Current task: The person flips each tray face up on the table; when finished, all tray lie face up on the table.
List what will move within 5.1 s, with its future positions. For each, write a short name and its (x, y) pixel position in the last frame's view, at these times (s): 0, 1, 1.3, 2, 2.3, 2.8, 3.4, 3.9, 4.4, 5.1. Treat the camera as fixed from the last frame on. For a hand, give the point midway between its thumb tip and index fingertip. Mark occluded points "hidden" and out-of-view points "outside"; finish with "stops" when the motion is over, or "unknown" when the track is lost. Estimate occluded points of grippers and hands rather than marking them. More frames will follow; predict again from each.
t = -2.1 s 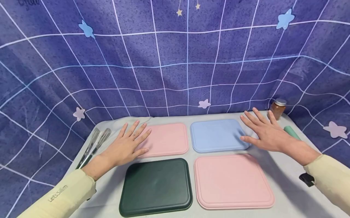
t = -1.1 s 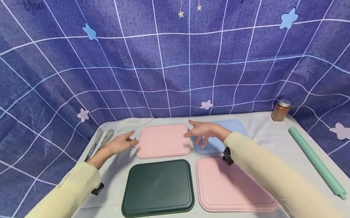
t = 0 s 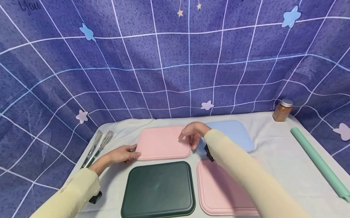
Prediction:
small pink tray: (164, 143) (163, 142) (162, 142) (160, 138) (159, 137) (160, 136) (160, 134) (162, 134) stops
left hand: (136, 149) (134, 147) (133, 146) (131, 136) (131, 136) (133, 132) (134, 129) (135, 127) (137, 125) (140, 125)
right hand: (180, 140) (183, 142) (182, 138) (181, 137) (181, 136) (180, 138) (180, 141) (163, 121) (141, 112) (141, 114)

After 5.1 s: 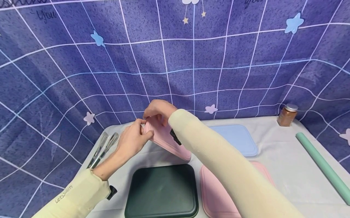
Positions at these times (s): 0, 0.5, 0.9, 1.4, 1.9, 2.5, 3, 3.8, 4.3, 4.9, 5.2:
small pink tray: (168, 137) (169, 138) (171, 136) (177, 133) (192, 129) (192, 126) (186, 129) (180, 129) (176, 134) stops
left hand: (145, 127) (147, 127) (151, 127) (154, 130) (151, 136) (154, 138) (154, 139) (147, 136) (143, 137) stops
right hand: (146, 117) (148, 116) (151, 114) (161, 111) (183, 97) (204, 101) (203, 108) (200, 113) (199, 123) stops

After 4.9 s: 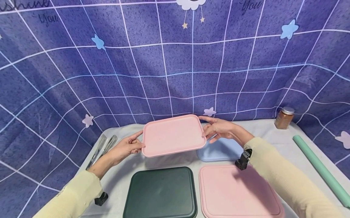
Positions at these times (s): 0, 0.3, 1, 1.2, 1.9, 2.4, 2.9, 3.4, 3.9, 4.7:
small pink tray: (173, 136) (173, 135) (170, 140) (168, 142) (163, 148) stops
left hand: (141, 139) (140, 138) (138, 142) (136, 145) (135, 150) stops
right hand: (197, 126) (196, 127) (194, 132) (191, 135) (187, 142) stops

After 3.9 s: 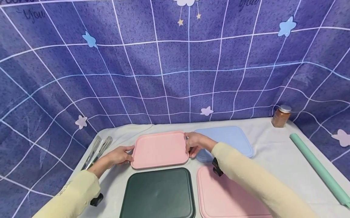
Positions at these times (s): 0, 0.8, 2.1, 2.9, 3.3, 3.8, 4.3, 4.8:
left hand: (131, 154) (130, 154) (188, 144) (194, 154) (192, 147) (192, 145) (193, 140) (195, 137)
right hand: (182, 142) (182, 142) (241, 133) (241, 138) stops

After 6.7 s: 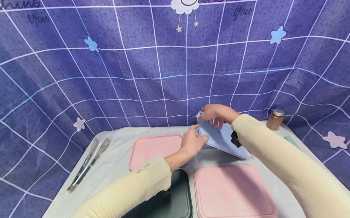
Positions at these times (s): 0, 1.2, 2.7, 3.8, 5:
light blue tray: (222, 136) (222, 138) (239, 122) (226, 131) (225, 140)
left hand: (199, 130) (201, 128) (194, 138) (187, 133) (189, 139)
right hand: (197, 113) (198, 117) (248, 95) (244, 114) (247, 131)

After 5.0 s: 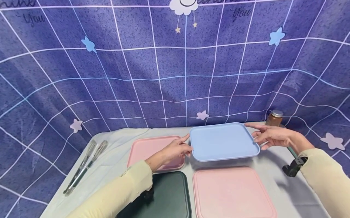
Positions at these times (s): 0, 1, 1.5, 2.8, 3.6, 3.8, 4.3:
light blue tray: (224, 142) (222, 149) stops
left hand: (188, 141) (189, 147) (188, 149) (188, 149) (187, 148) (188, 149) (189, 176)
right hand: (246, 132) (242, 142) (240, 142) (240, 142) (240, 142) (240, 142) (251, 158)

